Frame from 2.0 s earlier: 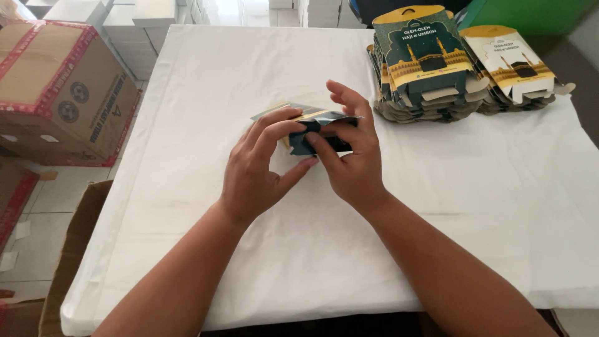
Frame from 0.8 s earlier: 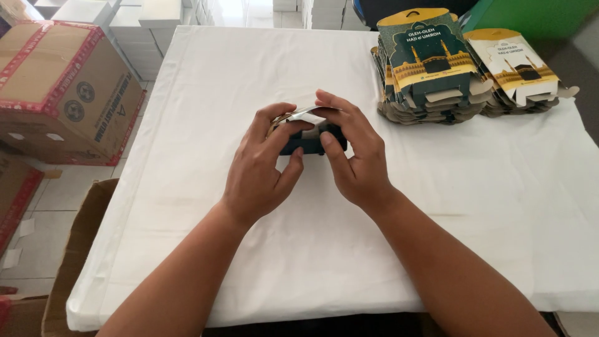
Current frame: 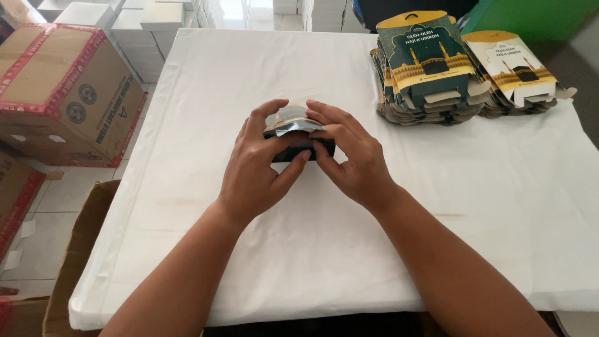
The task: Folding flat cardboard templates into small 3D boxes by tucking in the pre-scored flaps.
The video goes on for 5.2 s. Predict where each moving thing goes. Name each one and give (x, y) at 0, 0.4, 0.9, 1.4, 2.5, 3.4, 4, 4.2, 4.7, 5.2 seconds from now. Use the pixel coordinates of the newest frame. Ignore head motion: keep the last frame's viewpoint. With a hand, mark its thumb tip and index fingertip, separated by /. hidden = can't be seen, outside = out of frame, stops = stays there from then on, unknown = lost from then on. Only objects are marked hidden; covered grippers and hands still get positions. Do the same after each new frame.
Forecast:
green and gold cardboard gift box: (298, 134) (297, 137) (298, 121) (295, 120) (321, 149) (311, 135) (307, 131) (307, 130) (299, 114) (306, 146)
left hand: (303, 151)/(309, 140) (307, 155)/(306, 153) (281, 125)/(277, 113) (270, 124)/(244, 98) (327, 189)/(312, 145) (318, 171)/(301, 133) (323, 172)/(299, 118) (325, 176)/(299, 121) (309, 167)/(252, 85) (313, 181)/(289, 113)
right hand: (316, 140)/(314, 139) (316, 146)/(304, 124) (327, 129)/(329, 105) (320, 132)/(335, 100) (355, 158)/(335, 123) (315, 144)/(326, 106) (324, 145)/(327, 105) (321, 145)/(326, 105) (322, 136)/(337, 102) (298, 180)/(323, 115)

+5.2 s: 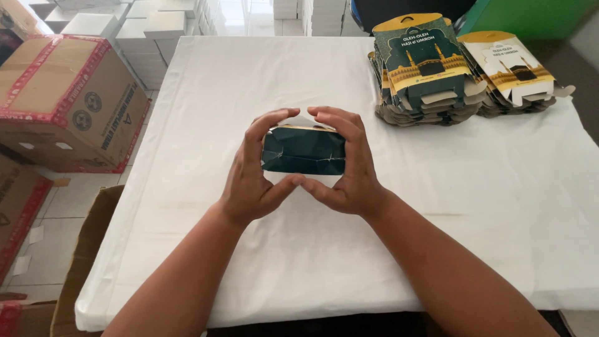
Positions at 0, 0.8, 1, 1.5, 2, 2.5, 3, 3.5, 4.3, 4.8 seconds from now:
green and gold cardboard gift box: (302, 148) (299, 143) (299, 143) (305, 137) (298, 95) (307, 104) (297, 133) (284, 133) (295, 146) (295, 145)
left hand: (309, 182)/(286, 117) (304, 170)/(278, 132) (303, 169)/(278, 131) (305, 158)/(287, 117) (259, 122)/(212, 89) (271, 125)/(208, 85) (318, 176)/(277, 97) (310, 165)/(255, 90) (312, 168)/(284, 105) (308, 177)/(275, 103)
right hand: (295, 182)/(318, 118) (300, 170)/(322, 130) (300, 169)/(322, 129) (307, 158)/(328, 124) (316, 127)/(377, 74) (325, 123)/(368, 81) (327, 145)/(316, 96) (323, 137)/(305, 112) (325, 183)/(304, 141) (328, 144)/(324, 140)

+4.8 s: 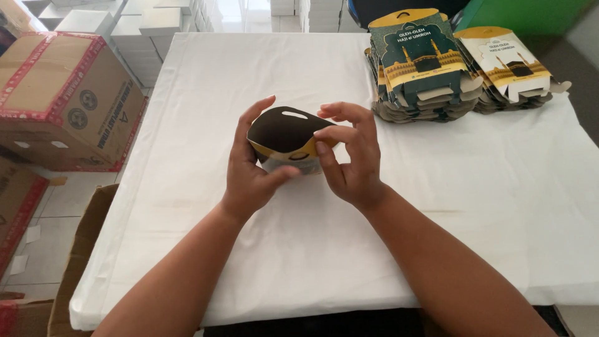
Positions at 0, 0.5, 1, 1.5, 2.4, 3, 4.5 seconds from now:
green and gold cardboard gift box: (290, 142) (293, 142) (292, 140) (292, 147) (295, 148) (295, 147) (246, 109)
left hand: (304, 174)/(270, 100) (266, 129)/(281, 118) (265, 131)/(268, 103) (272, 141)/(266, 122) (279, 134)/(269, 137) (274, 130)/(271, 133) (231, 126)/(229, 116)
right hand: (323, 142)/(319, 137) (321, 137)/(320, 121) (318, 136)/(322, 118) (317, 138)/(328, 121) (335, 131)/(317, 124) (334, 134)/(320, 121) (306, 134)/(309, 143)

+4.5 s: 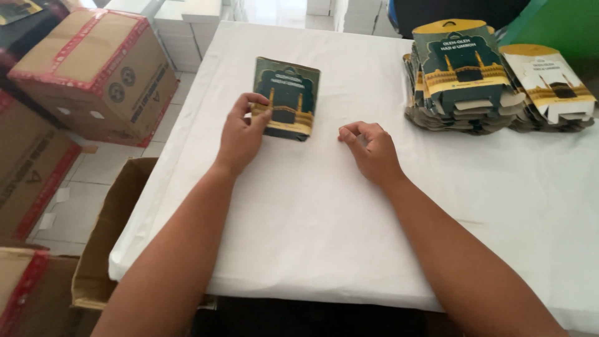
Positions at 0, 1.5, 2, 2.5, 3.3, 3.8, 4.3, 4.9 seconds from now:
green and gold cardboard gift box: (460, 67) (460, 67) (466, 68) (457, 61) (338, 107) (331, 105) (348, 118) (349, 131)
left hand: (269, 113)/(268, 104) (322, 139)/(326, 122) (325, 154)/(322, 131) (326, 155)/(321, 131) (309, 115)/(315, 111) (345, 143)/(307, 81) (353, 167)/(332, 89) (329, 146)/(338, 133)
right hand: (340, 129)/(340, 138) (350, 128)/(348, 125) (395, 71)/(425, 55) (449, 52)/(455, 61) (359, 103)/(364, 101) (357, 127)/(355, 108) (366, 136)/(387, 112) (359, 146)/(347, 130)

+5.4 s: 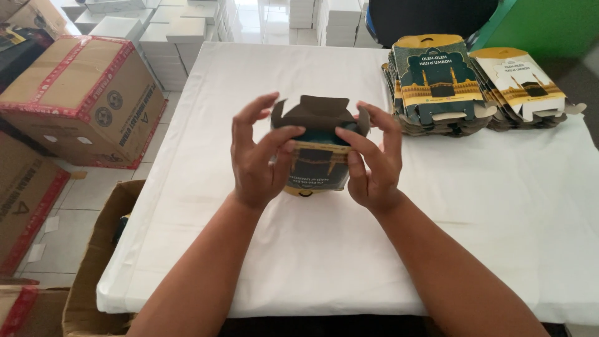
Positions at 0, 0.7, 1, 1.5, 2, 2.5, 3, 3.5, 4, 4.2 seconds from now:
green and gold cardboard gift box: (318, 147) (318, 141) (318, 140) (315, 139) (315, 143) (339, 134) (324, 135) (322, 133) (319, 129) (319, 128)
left hand: (289, 145)/(301, 135) (320, 171)/(322, 150) (318, 168)/(312, 154) (316, 165)/(308, 160) (288, 138)/(277, 94) (336, 172)/(336, 148) (329, 171)/(331, 155) (322, 166)/(325, 161) (321, 153)/(296, 123) (312, 144)/(293, 116)
right hand: (356, 154)/(337, 135) (323, 174)/(337, 156) (324, 171)/(323, 158) (325, 168)/(327, 158) (322, 173)/(350, 148) (363, 140)/(349, 136) (340, 165)/(350, 153) (336, 163)/(340, 157) (324, 191)/(313, 148) (340, 181)/(348, 130)

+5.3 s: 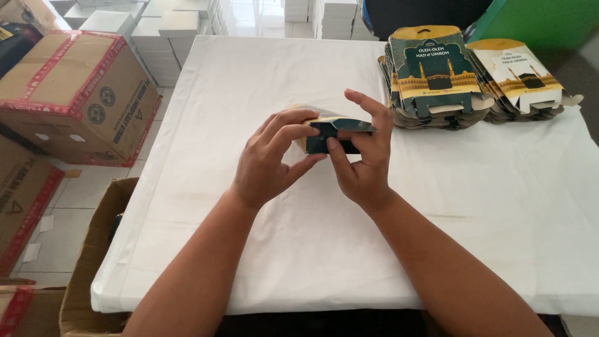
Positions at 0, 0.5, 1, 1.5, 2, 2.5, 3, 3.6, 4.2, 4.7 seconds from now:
green and gold cardboard gift box: (329, 131) (323, 130) (308, 129) (309, 132) (304, 130) (311, 120) (304, 124) (329, 150) (325, 141) (323, 139)
left hand: (323, 153)/(318, 131) (313, 142)/(310, 124) (306, 144)/(311, 136) (312, 150)/(315, 140) (314, 145)/(308, 141) (294, 125)/(284, 109) (286, 118)/(268, 98) (337, 189)/(327, 148) (329, 176)/(313, 136) (336, 178)/(315, 129)
right hand: (329, 137)/(332, 145) (342, 143)/(336, 129) (321, 148)/(320, 125) (318, 142)/(320, 128) (314, 153)/(318, 122) (338, 130)/(344, 104) (311, 155)/(336, 121) (364, 171)/(347, 127) (337, 142)/(350, 107) (332, 156)/(347, 106)

